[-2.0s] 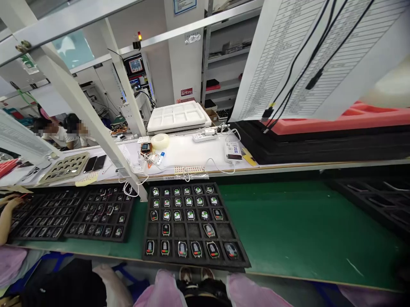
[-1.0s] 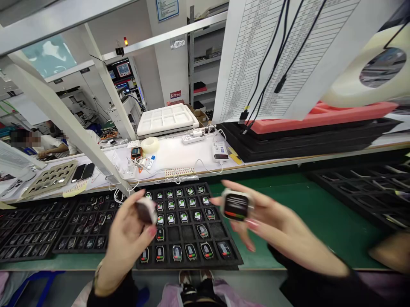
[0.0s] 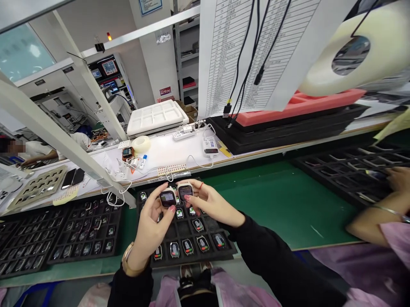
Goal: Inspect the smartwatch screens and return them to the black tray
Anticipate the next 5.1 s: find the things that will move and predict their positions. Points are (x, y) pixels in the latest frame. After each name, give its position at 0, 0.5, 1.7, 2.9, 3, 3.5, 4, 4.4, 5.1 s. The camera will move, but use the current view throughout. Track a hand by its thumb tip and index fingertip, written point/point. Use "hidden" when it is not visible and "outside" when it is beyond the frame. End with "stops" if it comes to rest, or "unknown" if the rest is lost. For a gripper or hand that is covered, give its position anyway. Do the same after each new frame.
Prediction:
light-cased smartwatch: (168, 199) (163, 185) (154, 178) (129, 203) (132, 203) (151, 201) (157, 199) (154, 197) (170, 231)
light-cased smartwatch: (186, 193) (182, 180) (179, 167) (211, 134) (204, 144) (179, 184) (174, 188) (170, 188) (185, 228)
left hand: (174, 206)/(166, 185) (171, 194)/(159, 171) (159, 186)/(152, 165) (128, 213)/(122, 190) (132, 214)/(125, 191) (153, 208)/(148, 189) (160, 204)/(155, 186) (156, 197)/(154, 186) (173, 236)/(172, 223)
right hand: (183, 197)/(177, 185) (187, 173)/(172, 168) (182, 161)/(168, 155) (218, 124)/(202, 122) (209, 139)/(194, 133) (178, 191)/(168, 174) (173, 195)/(165, 178) (169, 190)/(162, 181) (186, 236)/(182, 222)

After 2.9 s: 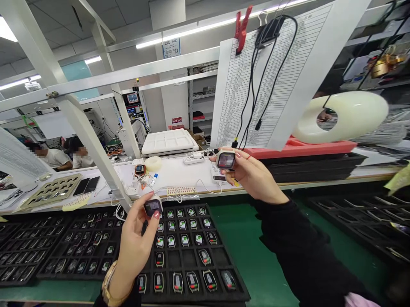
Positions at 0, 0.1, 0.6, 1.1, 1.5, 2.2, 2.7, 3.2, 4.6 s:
light-cased smartwatch: (153, 207) (155, 208) (169, 211) (173, 211) (170, 210) (174, 257) stops
light-cased smartwatch: (225, 160) (219, 168) (195, 199) (189, 203) (185, 203) (191, 257) stops
white-cased smartwatch: (161, 227) (161, 227) (161, 227) (161, 227) (161, 227) (161, 227) (161, 227) (164, 229) (173, 228)
purple-cased smartwatch: (193, 223) (193, 223) (193, 223) (193, 223) (193, 223) (193, 223) (193, 223) hidden (194, 237)
left hand: (155, 213)/(151, 195) (158, 215)/(153, 196) (173, 216)/(168, 199) (177, 214)/(173, 199) (173, 209)/(170, 199) (178, 263)/(177, 248) (171, 253)/(165, 238) (165, 246)/(164, 233) (180, 253)/(177, 242)
right hand: (232, 154)/(218, 151) (224, 164)/(211, 159) (196, 203)/(186, 189) (190, 208)/(181, 193) (186, 204)/(178, 196) (192, 266)/(188, 249) (206, 242)/(202, 238) unknown

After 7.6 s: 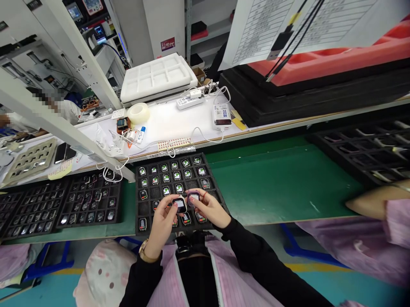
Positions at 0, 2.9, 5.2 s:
purple-cased smartwatch: (193, 199) hidden (204, 187)

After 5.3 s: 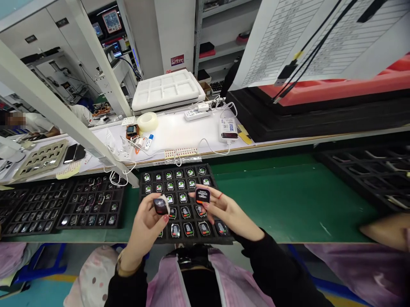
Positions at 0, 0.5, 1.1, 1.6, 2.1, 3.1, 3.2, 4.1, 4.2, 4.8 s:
white-cased smartwatch: (161, 206) (180, 199) (165, 177) (166, 177) (172, 172) (173, 170) (172, 168) (164, 170) (164, 172) (160, 199)
purple-cased smartwatch: (202, 195) (196, 191) (191, 170) (193, 170) (197, 165) (194, 162) (193, 162) (187, 164) (187, 166) (195, 195)
left hand: (166, 216)/(157, 198) (179, 200)/(179, 188) (178, 186)/(164, 161) (178, 183)/(164, 159) (180, 178)/(171, 157) (178, 177)/(171, 158) (178, 176)/(171, 157) (171, 172)/(164, 161) (171, 178)/(164, 165) (164, 199)/(162, 196)
right hand: (204, 202)/(197, 185) (190, 194)/(187, 185) (200, 167)/(181, 160) (204, 164)/(180, 155) (198, 181)/(186, 151) (196, 171)/(184, 153) (195, 170)/(183, 152) (186, 168)/(178, 154) (186, 174)/(179, 159) (196, 199)/(193, 188)

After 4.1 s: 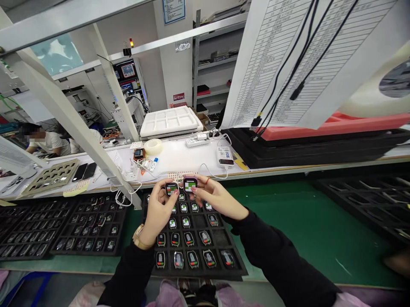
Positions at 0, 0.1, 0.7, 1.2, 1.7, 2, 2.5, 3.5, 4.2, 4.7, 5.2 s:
light-cased smartwatch: (176, 239) (176, 239) (176, 239) (176, 239) (176, 239) (176, 239) (176, 239) (178, 232) (181, 230) stops
white-cased smartwatch: (172, 189) (171, 191) (164, 221) stops
purple-cased smartwatch: (190, 185) (190, 187) (199, 219) stops
smartwatch with dark screen: (161, 240) (161, 240) (161, 240) (161, 240) (161, 240) (165, 239) (169, 232) hidden (168, 230) stops
smartwatch with green test screen: (186, 222) (186, 222) (186, 222) (186, 222) (186, 222) (186, 222) (186, 222) (190, 219) (210, 238) (212, 242) (212, 242)
left hand: (177, 191)/(171, 181) (177, 197)/(170, 185) (167, 222)/(166, 219) (166, 226)/(166, 217) (159, 232)/(161, 229) (166, 244)/(164, 230) (169, 236)/(168, 224) (181, 237)/(181, 226) (174, 217)/(171, 214) (174, 219)/(172, 216) (178, 215)/(177, 215)
right hand: (190, 188)/(183, 176) (190, 194)/(184, 181) (200, 224)/(197, 212) (196, 218)/(194, 217) (187, 219)/(188, 219) (187, 218)/(187, 220) (188, 218)/(184, 219) (193, 216)/(189, 217) (214, 236)/(208, 234) (215, 238)/(211, 237) (215, 238)/(211, 238)

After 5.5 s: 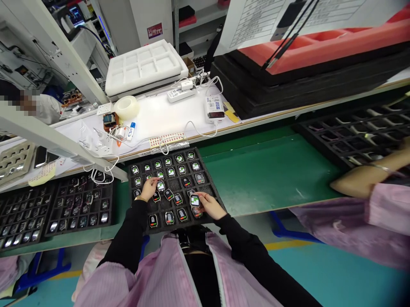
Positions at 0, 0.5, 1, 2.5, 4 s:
smartwatch with green test screen: (195, 200) (183, 191) (182, 192) (186, 191) (191, 206)
smartwatch with green test screen: (161, 186) (160, 197) (166, 211) (171, 218) (178, 214)
left hand: (160, 179)/(160, 179) (156, 191)/(158, 189) (162, 210)/(164, 202) (180, 226)/(171, 210) (175, 211)/(176, 199)
right hand: (198, 195)/(192, 195) (184, 186)/(179, 184) (169, 216)/(170, 214) (184, 196)/(184, 187) (185, 206)/(182, 196)

